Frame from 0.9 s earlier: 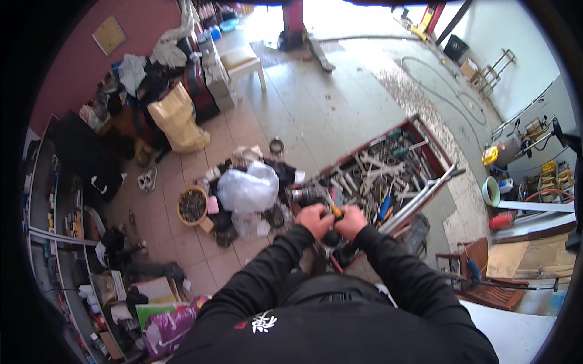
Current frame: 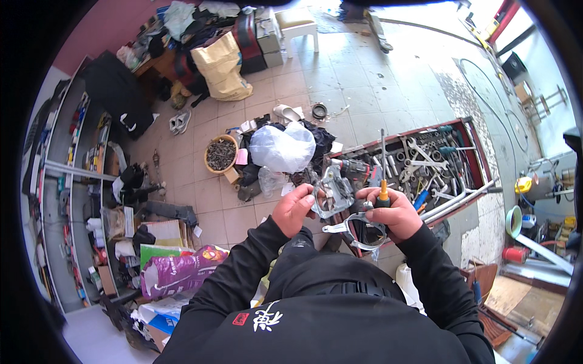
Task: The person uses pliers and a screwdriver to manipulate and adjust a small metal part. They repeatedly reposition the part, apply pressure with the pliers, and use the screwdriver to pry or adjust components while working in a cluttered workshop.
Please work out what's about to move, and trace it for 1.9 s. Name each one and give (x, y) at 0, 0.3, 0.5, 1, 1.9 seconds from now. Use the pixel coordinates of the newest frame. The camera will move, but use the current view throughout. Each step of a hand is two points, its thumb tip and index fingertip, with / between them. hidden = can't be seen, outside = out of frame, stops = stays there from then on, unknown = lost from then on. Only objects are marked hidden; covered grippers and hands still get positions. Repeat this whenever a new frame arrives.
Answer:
yellow and black screwdriver: (383, 185) (328, 177) (286, 187) (219, 215) (216, 209)
silver metal part with ring bracket: (348, 207) (310, 208) (291, 224) (236, 244) (231, 237)
left hand: (309, 195)/(322, 195) (289, 217)/(302, 213) (271, 233)/(281, 227) (223, 251)/(224, 244) (149, 292)/(155, 283)
right hand: (368, 217)/(371, 205) (327, 213)/(324, 199) (297, 220)/(290, 202) (234, 234)/(229, 227) (229, 228)/(223, 221)

